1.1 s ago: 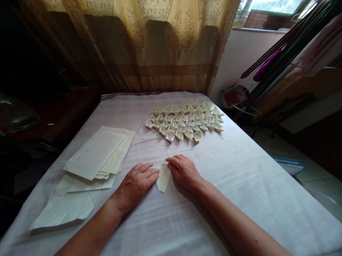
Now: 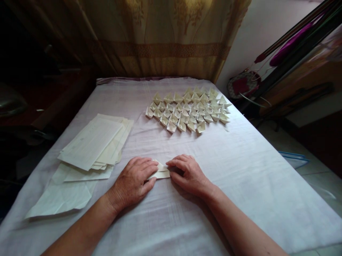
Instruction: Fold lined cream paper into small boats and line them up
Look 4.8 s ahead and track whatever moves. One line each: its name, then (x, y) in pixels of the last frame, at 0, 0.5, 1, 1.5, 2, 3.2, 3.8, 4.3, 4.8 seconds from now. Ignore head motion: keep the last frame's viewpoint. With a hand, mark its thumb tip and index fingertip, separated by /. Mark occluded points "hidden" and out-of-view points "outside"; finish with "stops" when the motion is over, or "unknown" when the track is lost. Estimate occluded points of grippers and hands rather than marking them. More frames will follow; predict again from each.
left hand: (154, 176)/(160, 169) (164, 180)/(161, 170) (164, 174)/(160, 172) (163, 172)/(160, 172) (155, 180)/(160, 170) (149, 174)/(150, 174) (149, 169)/(146, 173) (147, 169)/(146, 169) (149, 168)/(148, 170)
right hand: (174, 171)/(166, 166) (171, 172)/(165, 166) (169, 172)/(165, 166) (170, 174)/(165, 175) (168, 172)/(166, 175) (163, 175)/(159, 173) (163, 167)/(164, 174) (165, 166)/(165, 168) (159, 167)/(163, 169)

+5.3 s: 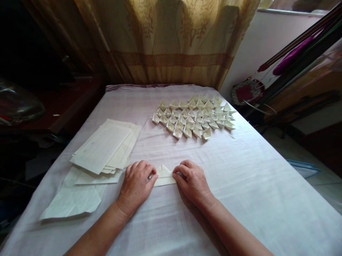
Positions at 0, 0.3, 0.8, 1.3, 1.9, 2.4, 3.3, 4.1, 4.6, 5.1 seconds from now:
small folded cream paper: (163, 176) (164, 175) (164, 176) (173, 165) (159, 177) (162, 175) stops
left hand: (154, 174)/(154, 175) (159, 173)/(157, 170) (160, 172)/(164, 167) (174, 166)/(169, 166) (151, 181)/(154, 181) (152, 181)/(152, 183) (152, 177)/(150, 180) (152, 177)/(152, 177) (152, 178)/(152, 178) (161, 177)/(153, 177)
right hand: (175, 173)/(173, 174) (175, 173)/(173, 174) (176, 172)/(175, 166) (172, 172)/(169, 167) (166, 178)/(164, 180) (172, 178)/(171, 181) (171, 171)/(174, 178) (171, 172)/(170, 174) (170, 174)/(174, 173) (173, 173)/(175, 174)

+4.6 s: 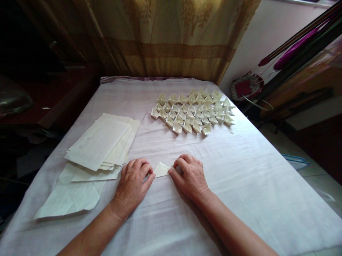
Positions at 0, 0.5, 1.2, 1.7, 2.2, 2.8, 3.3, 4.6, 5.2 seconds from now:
small folded cream paper: (161, 170) (162, 169) (161, 170) (166, 169) (165, 169) (165, 174) stops
left hand: (152, 174)/(151, 174) (160, 173)/(152, 173) (158, 175)/(158, 166) (165, 173)/(165, 169) (165, 175)/(164, 168) (165, 174)/(165, 173) (162, 172)/(161, 169) (160, 169)/(162, 163) (166, 188)/(169, 183)
right hand: (170, 170)/(174, 169) (173, 169)/(175, 169) (173, 169)/(175, 170) (173, 169)/(174, 169) (171, 170)/(169, 168) (178, 164)/(173, 166) (175, 170)/(171, 170) (179, 177)/(167, 167) (171, 177)/(166, 177)

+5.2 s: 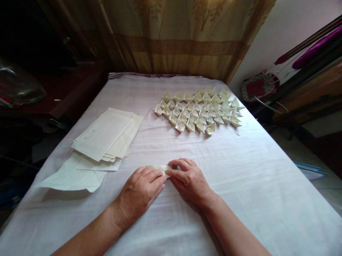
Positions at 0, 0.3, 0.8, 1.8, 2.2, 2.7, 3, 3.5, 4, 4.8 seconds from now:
small folded cream paper: (162, 171) (162, 170) (163, 171) (163, 165) (158, 165) stops
left hand: (163, 183)/(167, 179) (161, 184)/(167, 178) (163, 184)/(168, 178) (156, 174)/(161, 168) (147, 170)/(152, 167) (148, 172)/(152, 168) (144, 169)/(150, 168) (146, 168)/(150, 168) (147, 168)/(149, 170) (149, 165)/(148, 166)
right hand: (170, 174)/(165, 173) (170, 173)/(168, 174) (173, 173)/(171, 168) (172, 165)/(170, 169) (160, 173)/(159, 164) (163, 171)/(161, 167) stops

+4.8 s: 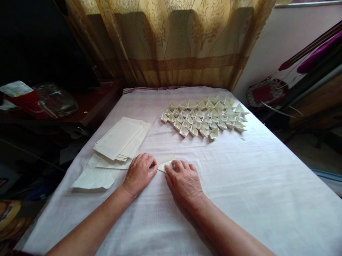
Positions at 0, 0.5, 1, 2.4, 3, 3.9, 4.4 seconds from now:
left hand: (155, 165)/(154, 166) (155, 165)/(155, 166) (158, 167)/(161, 168) (162, 168)/(160, 167) (162, 160)/(163, 162) (159, 180)/(170, 175) (158, 182)/(169, 176)
right hand: (166, 173)/(166, 169) (167, 174)/(166, 168) (168, 175)/(165, 169) (175, 163)/(174, 162) (178, 160)/(174, 159) (171, 173)/(168, 174) (171, 172)/(169, 173)

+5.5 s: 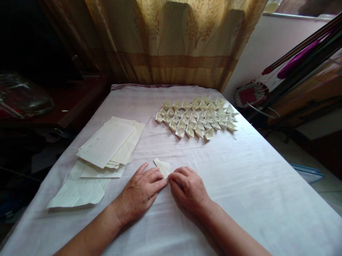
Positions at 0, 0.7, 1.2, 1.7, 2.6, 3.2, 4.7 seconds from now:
left hand: (155, 189)/(170, 183) (152, 173)/(156, 167) (158, 176)/(159, 172) (164, 181)/(164, 180) (158, 185)/(162, 181) (158, 182)/(165, 179) (160, 175)/(163, 177)
right hand: (173, 179)/(168, 181) (175, 167)/(173, 167) (172, 170)/(172, 165) (167, 173)/(171, 167) (168, 172)/(171, 166) (168, 172)/(171, 166) (172, 169)/(170, 165)

